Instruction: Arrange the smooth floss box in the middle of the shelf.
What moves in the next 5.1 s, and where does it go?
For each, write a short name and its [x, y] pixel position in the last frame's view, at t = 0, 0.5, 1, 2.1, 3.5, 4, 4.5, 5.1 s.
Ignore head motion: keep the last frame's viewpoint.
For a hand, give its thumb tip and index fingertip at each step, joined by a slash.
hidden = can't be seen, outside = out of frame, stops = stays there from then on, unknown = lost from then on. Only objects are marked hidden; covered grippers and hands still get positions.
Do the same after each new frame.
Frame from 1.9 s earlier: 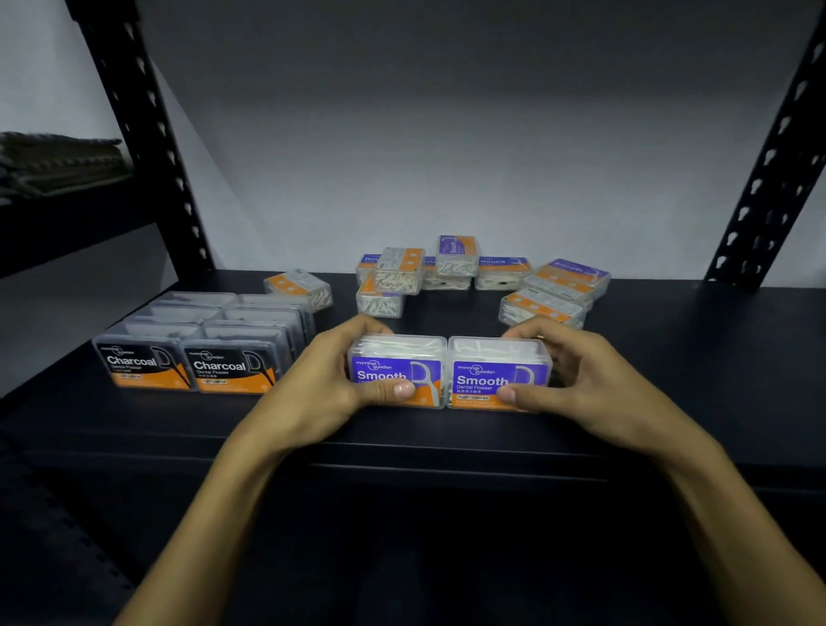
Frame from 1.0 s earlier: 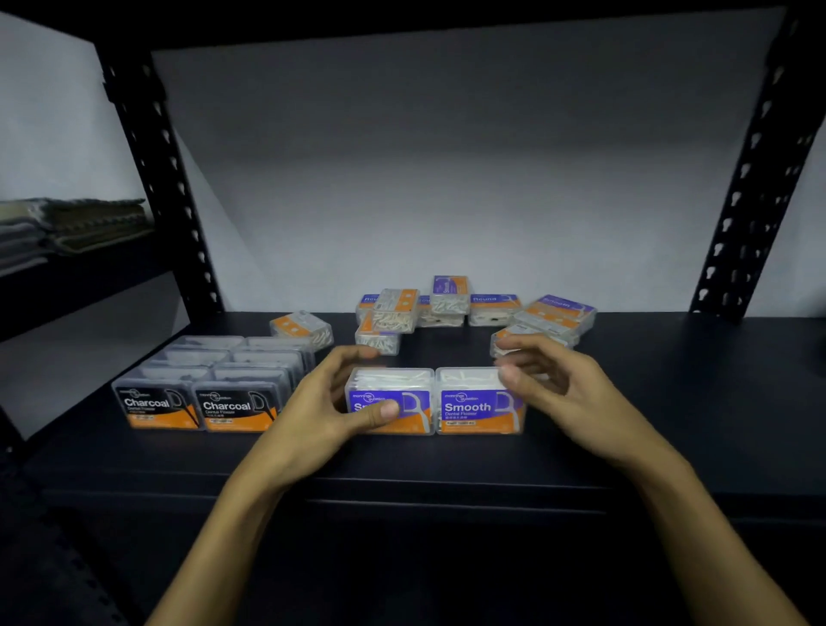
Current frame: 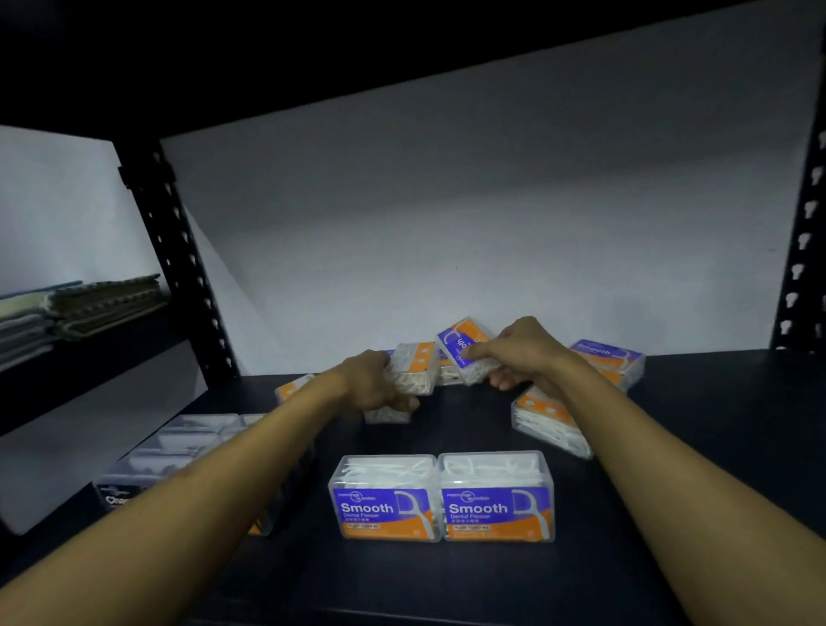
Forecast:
purple Smooth floss box: [387, 404] [378, 402] [357, 352] [372, 383] [366, 452] [367, 447] [363, 447] [387, 453]
purple Smooth floss box: [469, 348] [482, 380] [485, 340] [566, 375] [546, 440] [546, 440] [547, 436] [497, 439]
blue Round floss box: [413, 368] [413, 368] [413, 368] [413, 368] [447, 427] [452, 396] [442, 398] [442, 398]
left hand: [417, 407]/[397, 376] [375, 443]/[378, 384] [363, 373]/[357, 294] [387, 376]/[358, 343] [393, 409]/[405, 402] [392, 408]/[404, 404] [378, 404]/[393, 394] [392, 433]/[415, 418]
right hand: [464, 359]/[489, 360] [467, 388]/[472, 365] [473, 341]/[500, 323] [576, 369]/[615, 349] [435, 436]/[425, 415] [446, 388]/[446, 373] [519, 403]/[510, 394] [495, 418]/[472, 412]

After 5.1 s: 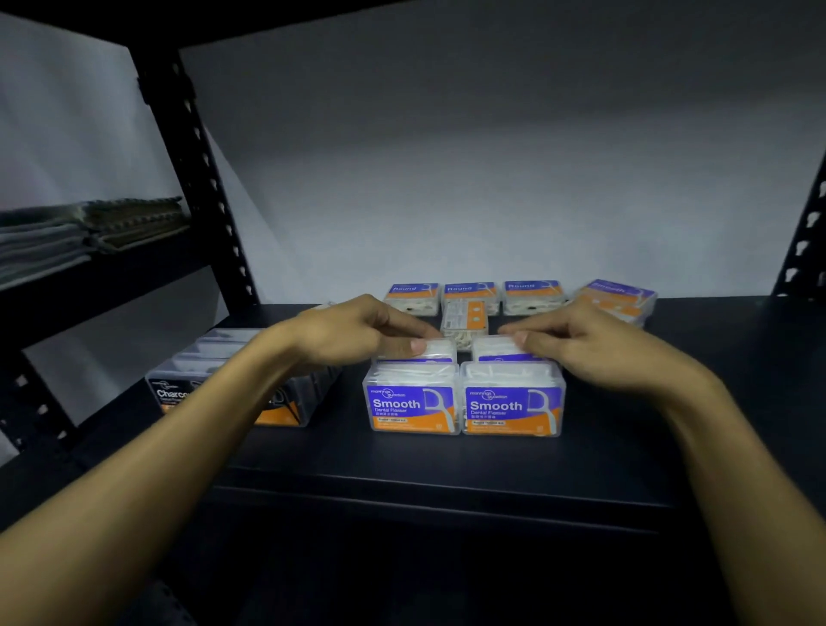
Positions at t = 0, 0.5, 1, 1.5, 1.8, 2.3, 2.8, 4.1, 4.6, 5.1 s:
purple Smooth floss box: [614, 301] [614, 301] [614, 301] [614, 301] [614, 301] [614, 301] [614, 301] [653, 305] [653, 304] [664, 301]
left hand: [420, 345]/[440, 336] [436, 344]/[443, 341] [441, 356]/[413, 340] [442, 358]/[414, 346] [441, 358]/[412, 348] [440, 357]/[411, 345] [442, 358]/[411, 346] [498, 310]/[461, 314] [434, 298]/[448, 294] [429, 294]/[440, 286]
right hand: [516, 336]/[494, 331] [492, 387]/[481, 338] [486, 402]/[488, 339] [488, 409]/[499, 347] [486, 412]/[489, 353] [483, 414]/[487, 350] [479, 412]/[490, 345] [669, 295]/[658, 295] [639, 313]/[665, 300] [643, 328]/[678, 279]

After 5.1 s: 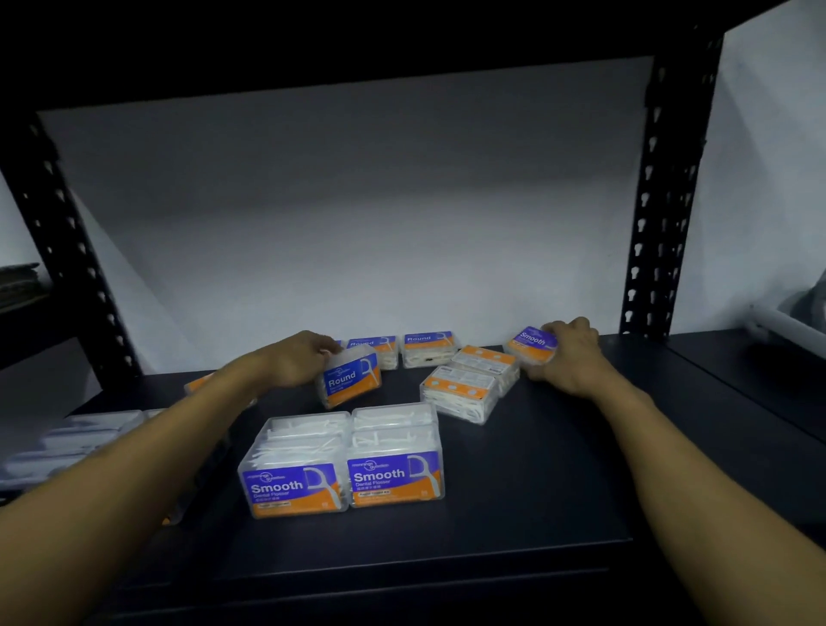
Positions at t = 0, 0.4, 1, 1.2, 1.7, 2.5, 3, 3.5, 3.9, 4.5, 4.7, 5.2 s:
purple Smooth floss box: [533, 346] [536, 346] [531, 343] [529, 344] [528, 344] [546, 359] [561, 382] [538, 402] [512, 404] [438, 401] [411, 396] [399, 399]
purple Smooth floss box: [460, 394] [460, 394] [460, 391] [455, 376] [432, 385] [435, 376] [408, 331] [311, 381] [309, 405] [314, 406] [312, 407] [323, 408]
left hand: [324, 354]/[338, 345] [383, 335]/[390, 304] [477, 394]/[479, 360] [451, 393]/[469, 355] [408, 383]/[427, 363] [467, 391]/[465, 351] [408, 321]/[412, 302] [309, 375]/[317, 352] [309, 388]/[319, 382] [319, 384]/[324, 390] [329, 388]/[325, 388] [325, 399]/[326, 394]
right hand: [521, 371]/[544, 325] [528, 372]/[537, 324] [529, 344]/[535, 317] [528, 344]/[535, 316] [526, 346]/[534, 316] [541, 370]/[551, 338] [559, 384]/[567, 365] [526, 380]/[532, 384] [501, 379]/[506, 381] [433, 375]/[421, 386] [411, 372]/[388, 392] [363, 480]/[377, 398]

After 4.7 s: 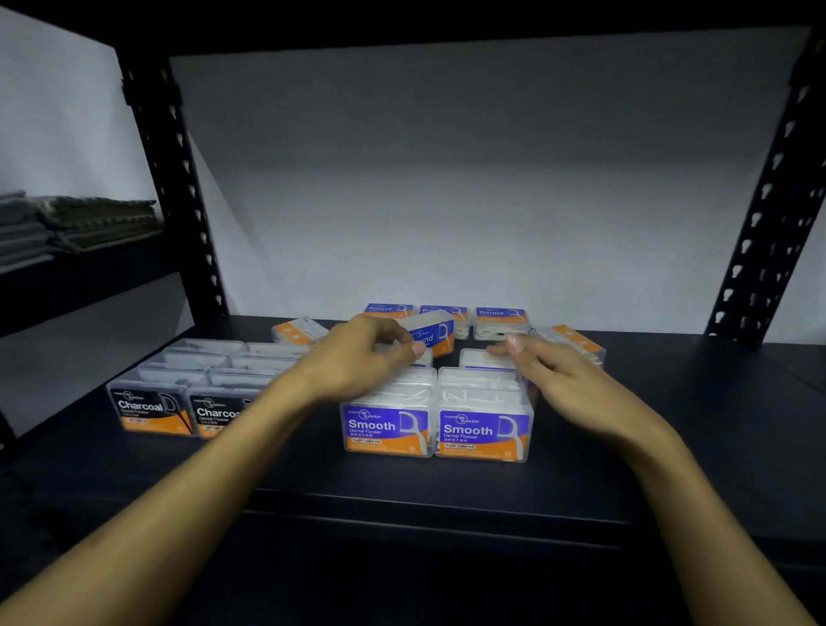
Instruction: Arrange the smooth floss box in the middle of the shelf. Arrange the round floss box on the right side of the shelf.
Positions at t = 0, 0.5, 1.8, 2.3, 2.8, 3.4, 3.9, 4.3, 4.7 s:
blue Round floss box: [572, 345] [572, 345] [572, 345] [572, 345] [572, 345] [553, 344] [552, 347] [549, 339] [584, 350]
blue Round floss box: [301, 333] [301, 333] [301, 333] [301, 333] [301, 333] [312, 343] [331, 337] [326, 321] [334, 307]
left hand: [422, 344]/[413, 345] [416, 354]/[416, 350] [418, 353]/[414, 348] [421, 353]/[421, 342] [395, 309]/[408, 310] [342, 337]/[315, 329] [353, 351]/[343, 315] [338, 300]/[331, 315] [355, 292]/[348, 310]
right hand: [510, 338]/[483, 355] [462, 430]/[470, 359] [462, 428]/[470, 347] [459, 430]/[471, 346] [533, 311]/[505, 297] [542, 354]/[554, 334] [536, 362]/[549, 338] [531, 331]/[542, 305] [445, 314]/[437, 290]

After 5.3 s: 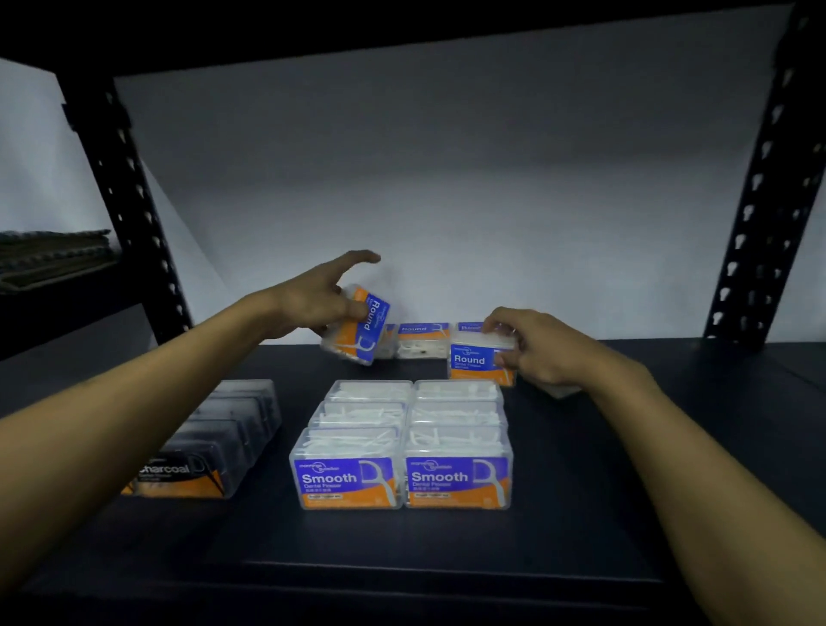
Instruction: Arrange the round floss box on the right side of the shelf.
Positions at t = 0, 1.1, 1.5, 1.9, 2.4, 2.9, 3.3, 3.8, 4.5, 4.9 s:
blue Round floss box: [483, 358] [494, 362] [474, 368] [455, 370] [498, 375] [658, 414] [699, 440] [695, 451] [724, 465] [726, 467]
blue Round floss box: [357, 324] [377, 362] [373, 368] [374, 373] [403, 371] [553, 393] [584, 430] [589, 456] [615, 480] [614, 482]
left hand: [366, 312]/[380, 270] [369, 355]/[384, 342] [371, 350]/[381, 353] [372, 361]/[394, 354] [404, 347]/[415, 342] [546, 361]/[557, 354] [582, 394]/[588, 386] [670, 470]/[631, 427] [703, 487]/[664, 435] [708, 494]/[667, 439]
right hand: [495, 358]/[485, 332] [499, 363]/[495, 328] [487, 350]/[470, 339] [474, 355]/[454, 346] [509, 357]/[498, 341] [688, 393]/[657, 383] [704, 416]/[692, 408] [711, 439]/[693, 414] [742, 458]/[711, 428] [735, 464]/[707, 433]

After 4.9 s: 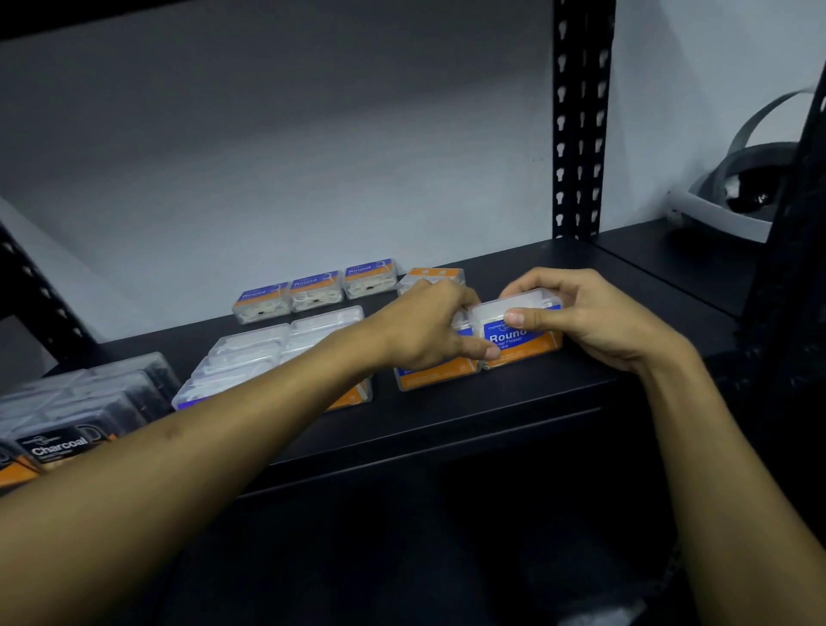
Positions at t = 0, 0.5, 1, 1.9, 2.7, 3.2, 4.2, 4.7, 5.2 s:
blue Round floss box: [432, 281] [432, 281] [432, 281] [432, 281] [432, 281] [452, 272] [511, 266] [524, 243] [529, 251]
blue Round floss box: [370, 278] [370, 278] [370, 278] [370, 278] [370, 277] [377, 287] [400, 304] stops
left hand: [502, 349]/[484, 319] [503, 348]/[484, 321] [454, 208]/[436, 249] [506, 342]/[486, 314] [369, 264]/[360, 263] [389, 303]/[381, 266] [429, 277]/[413, 292] [429, 276]/[412, 295] [425, 257]/[414, 300]
right hand: [512, 322]/[505, 307] [512, 323]/[506, 307] [576, 227]/[550, 263] [529, 342]/[511, 306] [447, 308]/[433, 258] [470, 266]/[460, 261] [522, 275]/[529, 261] [521, 259]/[523, 234] [526, 263]/[544, 235]

